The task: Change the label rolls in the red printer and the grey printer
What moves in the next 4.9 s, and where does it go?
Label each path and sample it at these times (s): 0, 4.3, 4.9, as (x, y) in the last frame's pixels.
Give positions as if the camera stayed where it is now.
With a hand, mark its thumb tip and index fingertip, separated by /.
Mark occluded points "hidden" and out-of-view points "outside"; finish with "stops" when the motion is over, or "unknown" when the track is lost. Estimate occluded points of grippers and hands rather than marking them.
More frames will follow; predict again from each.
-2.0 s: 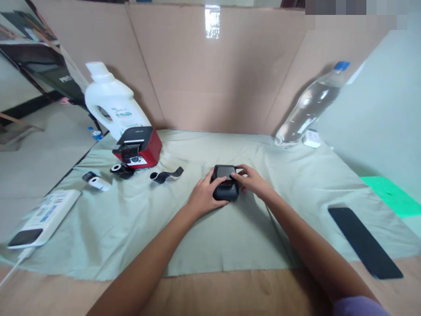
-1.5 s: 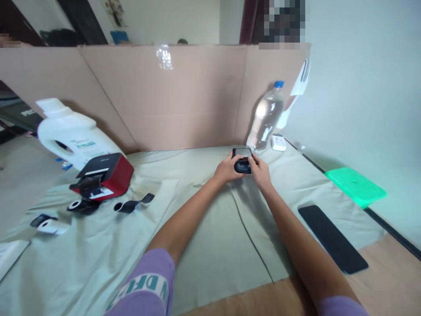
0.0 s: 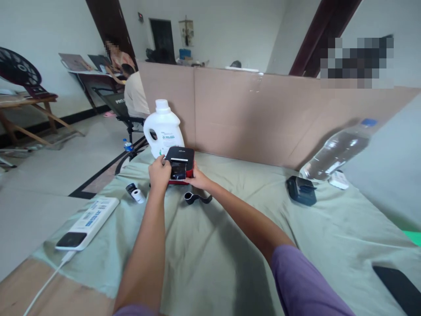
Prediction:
red and black label printer: (180, 166) (257, 194) (253, 193)
left hand: (167, 162)/(167, 156) (241, 184)/(239, 177) (241, 190)/(242, 183)

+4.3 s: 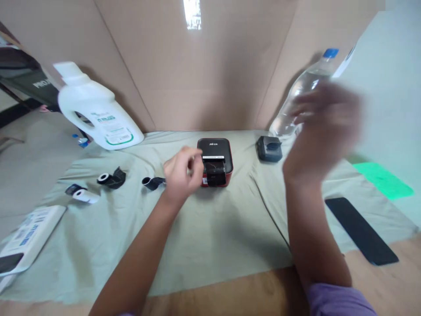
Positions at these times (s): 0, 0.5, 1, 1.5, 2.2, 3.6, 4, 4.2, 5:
small dark grey label printer: (269, 149) (269, 149) (269, 149) (269, 149) (269, 149) (220, 179) stops
red and black label printer: (214, 162) (213, 163) (190, 149) (129, 144) (125, 152) stops
left hand: (194, 156)/(192, 149) (201, 162)/(204, 155) (174, 148)/(183, 147) (109, 142)/(114, 137) unknown
right hand: (295, 115)/(277, 103) (227, 172)/(227, 155) (201, 169)/(204, 144) (138, 159)/(138, 130) (176, 151)/(180, 137) (210, 188)/(231, 168) (211, 194)/(232, 164) stops

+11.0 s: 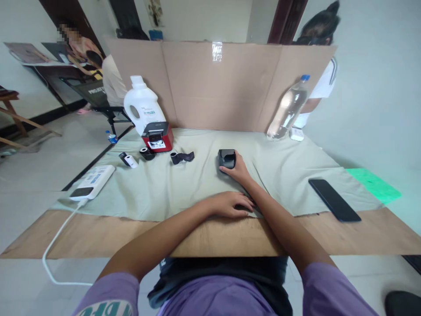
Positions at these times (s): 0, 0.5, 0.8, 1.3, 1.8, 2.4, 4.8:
left hand: (249, 216)/(257, 215) (247, 217)/(256, 217) (245, 217)/(256, 218) (245, 217)/(255, 217) (217, 164)/(220, 157) (214, 167)/(219, 157) unknown
right hand: (220, 168)/(233, 149) (220, 167)/(234, 149) (220, 167)/(233, 149) (220, 167)/(233, 149) (219, 169)/(234, 151) (220, 169)/(230, 154) (142, 158)/(144, 150)

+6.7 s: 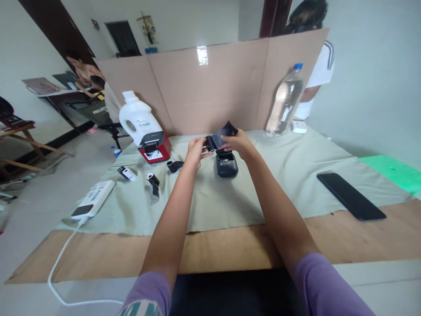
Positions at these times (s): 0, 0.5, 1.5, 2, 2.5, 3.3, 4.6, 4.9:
black label roll with white core: (211, 143) (205, 142) (219, 139) (220, 140) (220, 138) (224, 155) hidden hidden
left hand: (206, 138)/(206, 140) (208, 143)/(203, 138) (222, 139)/(221, 135) (219, 137)/(218, 136) (220, 138)/(218, 136) (225, 157)/(223, 154) (226, 172)/(229, 169) (226, 173)/(230, 169)
right hand: (219, 137)/(222, 134) (229, 142)/(232, 137) (222, 143)/(218, 137) (222, 140)/(221, 136) (223, 137)/(224, 134) (229, 153)/(226, 152) (230, 151)/(227, 147) (230, 154)/(228, 150)

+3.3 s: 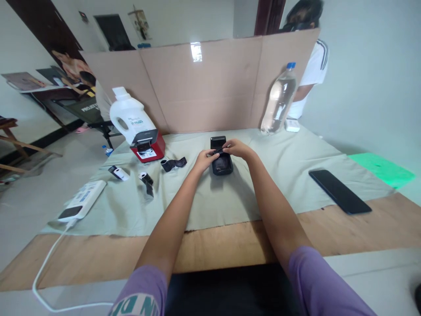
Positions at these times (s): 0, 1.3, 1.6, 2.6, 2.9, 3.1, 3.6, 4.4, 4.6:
small dark grey label printer: (222, 162) (222, 161) (222, 162) (232, 140) (234, 136) (233, 136) (237, 137) stops
red and black label printer: (148, 146) (148, 146) (148, 146) (148, 146) (148, 146) (148, 146) (148, 146) (191, 130) (211, 143)
left hand: (220, 155)/(218, 152) (221, 170)/(224, 167) (221, 171)/(225, 167) (228, 179)/(229, 179) (227, 181)/(228, 183) (226, 173)/(227, 174) (129, 145)/(128, 143) (177, 133)/(176, 128) (197, 147)/(194, 140)

